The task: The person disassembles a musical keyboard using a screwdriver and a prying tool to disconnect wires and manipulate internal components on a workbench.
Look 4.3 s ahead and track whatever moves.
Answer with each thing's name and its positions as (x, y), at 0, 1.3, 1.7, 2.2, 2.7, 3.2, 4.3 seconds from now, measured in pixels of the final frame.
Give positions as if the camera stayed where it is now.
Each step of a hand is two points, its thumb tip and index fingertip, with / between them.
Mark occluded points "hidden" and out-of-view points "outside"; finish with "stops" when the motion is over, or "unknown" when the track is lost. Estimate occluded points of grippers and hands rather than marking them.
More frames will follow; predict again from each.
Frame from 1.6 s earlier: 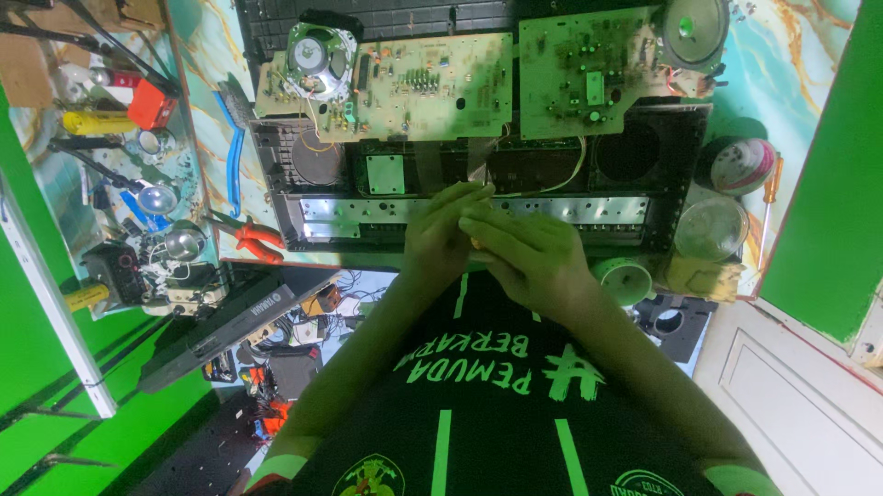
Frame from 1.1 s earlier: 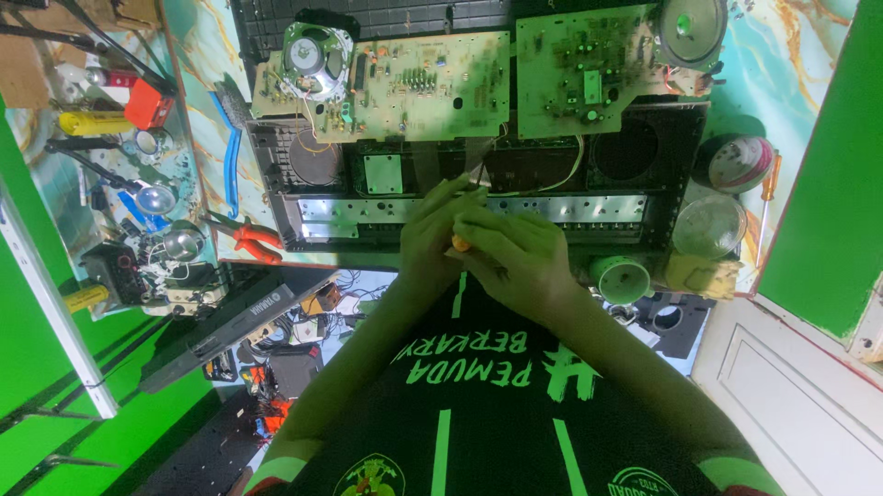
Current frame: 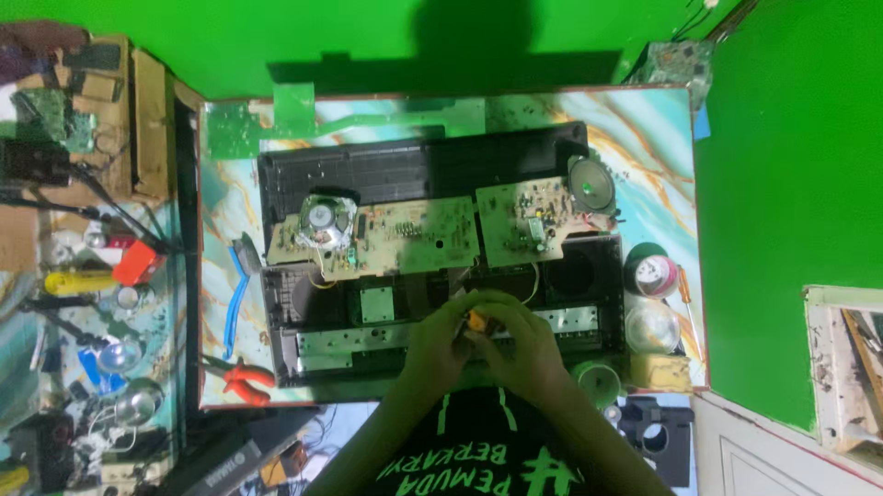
orange and black screwdriver: (475, 321) (475, 315) (460, 320) (451, 315) stops
left hand: (470, 332)/(475, 296) (472, 316)/(478, 296) (468, 316)/(468, 317) (456, 310)/(456, 300) (455, 314)/(457, 303) (455, 314)/(456, 305) (453, 311)/(452, 298)
right hand: (475, 336)/(481, 309) (483, 329)/(467, 312) (476, 325)/(461, 309) (461, 317)/(444, 304) (460, 319)/(450, 304) (462, 324)/(451, 309) (460, 321)/(447, 303)

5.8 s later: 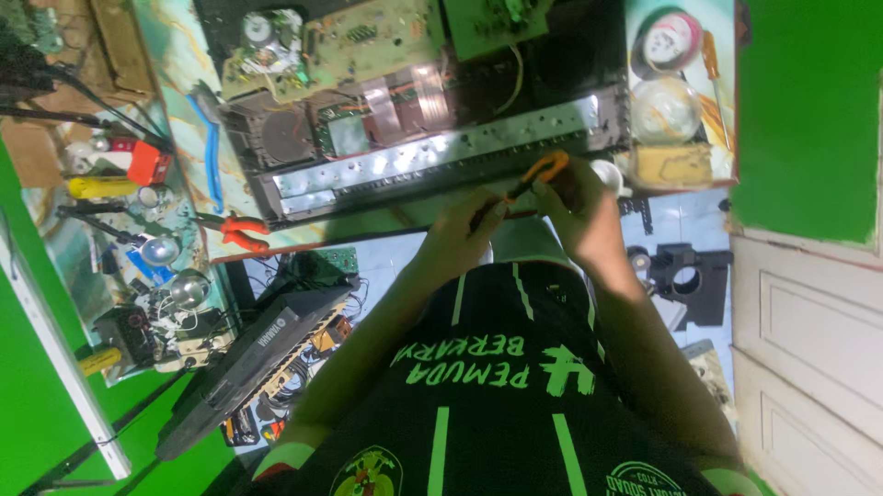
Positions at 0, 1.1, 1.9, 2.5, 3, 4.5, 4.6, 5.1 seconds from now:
orange and black screwdriver: (531, 179) (503, 145) (500, 143) (505, 141) (491, 147) (542, 212) (553, 211) (616, 207)
left hand: (501, 211)/(501, 206) (504, 187)/(495, 183) (493, 178)/(490, 177) (505, 178)/(494, 179) (502, 181)/(485, 184) (509, 204)/(513, 189) (503, 203)/(503, 192) (482, 186)/(477, 182)
right hand: (540, 186)/(545, 160) (539, 194)/(538, 194) (508, 196)/(519, 196) (508, 189)/(522, 191) (530, 182)/(526, 171) (518, 224)/(516, 200) (531, 222)/(532, 201) (529, 208)/(518, 207)

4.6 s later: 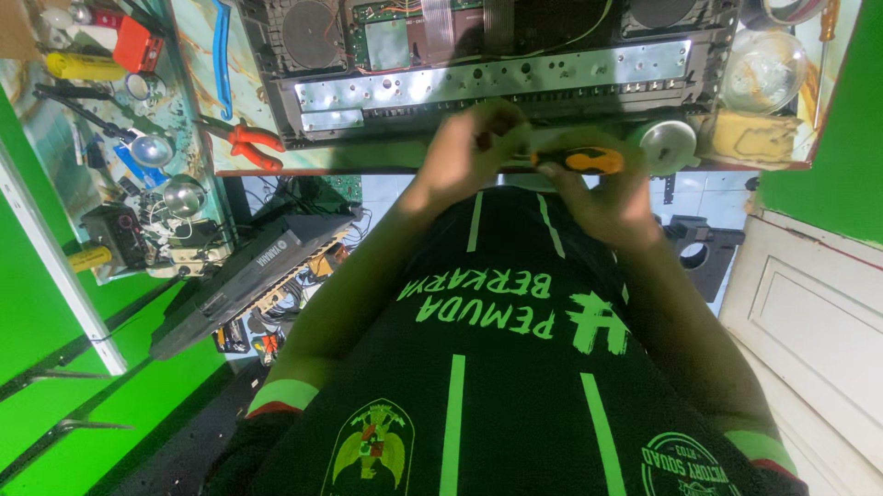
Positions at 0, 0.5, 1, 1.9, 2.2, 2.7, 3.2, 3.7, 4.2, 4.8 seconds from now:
orange and black screwdriver: (573, 161) (648, 169) (656, 156) (647, 159) (650, 155) (649, 158) (661, 153) (665, 152) (643, 130) (617, 106)
small metal screw: hidden hidden hidden (483, 61) (486, 62) (494, 66) (498, 67) (504, 66) (500, 39) hidden
left hand: (516, 142)/(518, 129) (496, 118)/(491, 111) (470, 80)/(483, 76) (470, 67)/(493, 54) (472, 67)/(491, 55) (475, 64)/(492, 56) (483, 65)/(501, 56) (488, 65)/(507, 55) (459, 78)/(456, 72) (487, 52)/(456, 23)
right hand: (544, 171)/(551, 145) (545, 153)/(533, 150) (544, 121)/(543, 108) (540, 100)/(547, 88) (542, 99)/(548, 89) (545, 105)/(549, 91) (552, 104)/(556, 91) (555, 103)/(560, 91) (547, 79)/(552, 67) (535, 56)/(541, 45)

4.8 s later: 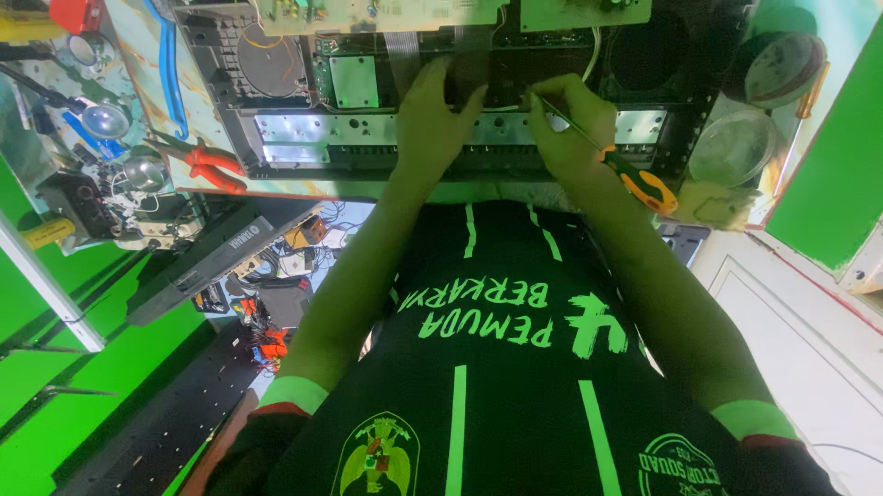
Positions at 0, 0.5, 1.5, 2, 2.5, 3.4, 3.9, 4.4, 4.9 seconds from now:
orange and black screwdriver: (610, 157) (601, 159) (605, 114) (574, 137) (526, 139) (527, 121) (516, 136) (518, 135) (510, 143)
left hand: (484, 85)/(452, 54) (495, 84)/(484, 87) (497, 87)/(490, 75) (486, 92)/(462, 47) (539, 145)/(527, 93) (499, 125)/(516, 88) (517, 145)/(520, 115) (513, 146)/(522, 122) (516, 147)/(519, 132)
right hand: (532, 99)/(539, 89) (532, 102)/(538, 89) (528, 77)/(534, 77) (521, 87)/(525, 80) (498, 108)/(510, 90) (566, 144)/(552, 91) (536, 148)/(516, 126) (530, 158)/(522, 131) (531, 169)/(507, 134)

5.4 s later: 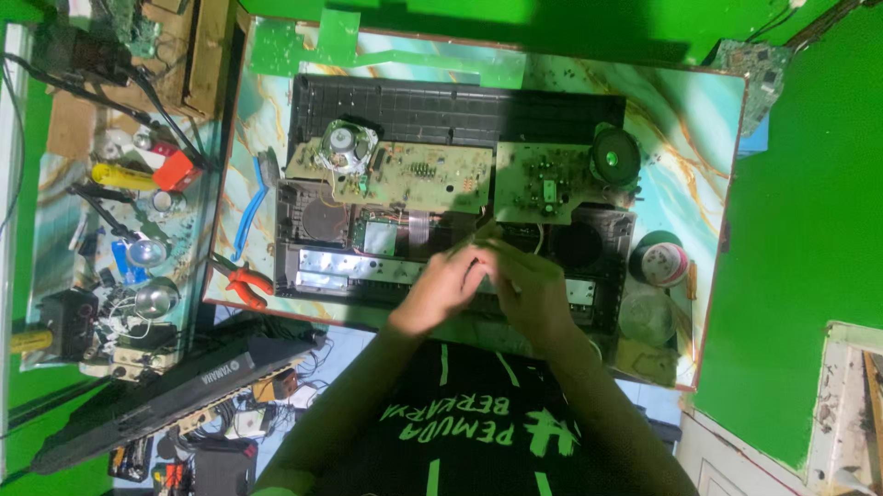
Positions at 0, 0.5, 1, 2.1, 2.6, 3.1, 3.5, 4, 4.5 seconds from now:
orange and black screwdriver: (480, 256) (479, 261) (478, 257) (481, 240) (486, 229) (481, 226) (478, 231) (478, 230) (470, 226)
left hand: (491, 267)/(495, 262) (481, 269)/(481, 258) (485, 264)/(489, 263) (481, 246)/(483, 225) (483, 239)/(482, 217) stops
right hand: (495, 267)/(482, 249) (484, 268)/(479, 250) (478, 265)/(476, 249) (480, 240)/(482, 227) (479, 239)/(484, 215) (476, 236)/(479, 213) (480, 237)/(473, 215) (479, 239)/(476, 218) (506, 249)/(504, 213)

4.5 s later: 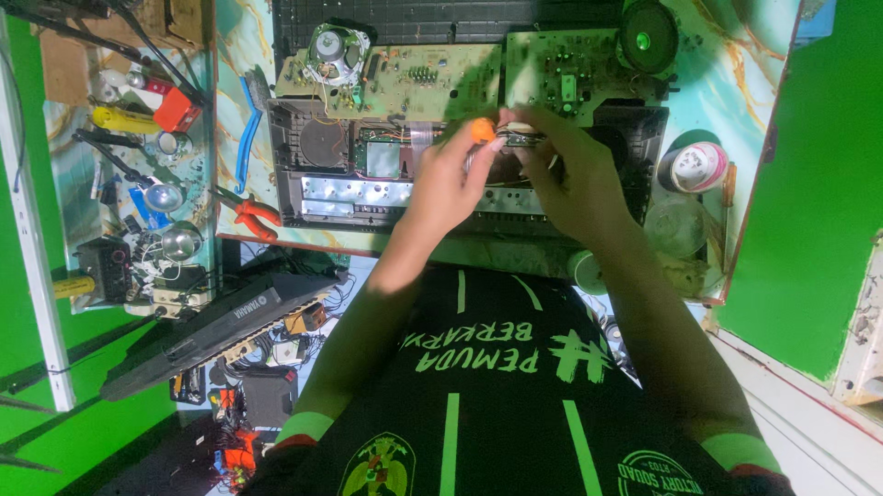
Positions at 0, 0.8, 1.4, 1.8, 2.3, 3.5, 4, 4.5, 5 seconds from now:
orange and black screwdriver: (481, 134) (469, 230) (490, 246) (543, 254) (591, 242) (564, 231) (563, 230) stops
left hand: (495, 143)/(491, 127) (479, 242)/(481, 235) (509, 256)/(496, 265) (557, 269)/(544, 272) (596, 268)/(593, 231) (576, 259)/(574, 207) (576, 253)/(574, 202) (578, 255)/(570, 203) (577, 263)/(561, 206)
right hand: (525, 158)/(522, 112) (575, 232)/(574, 217) (600, 262)/(601, 262) (681, 274)/(676, 267) (635, 255)/(632, 242) (574, 254)/(562, 248) (581, 256)/(564, 247) (584, 249)/(581, 244) (588, 244)/(583, 235)

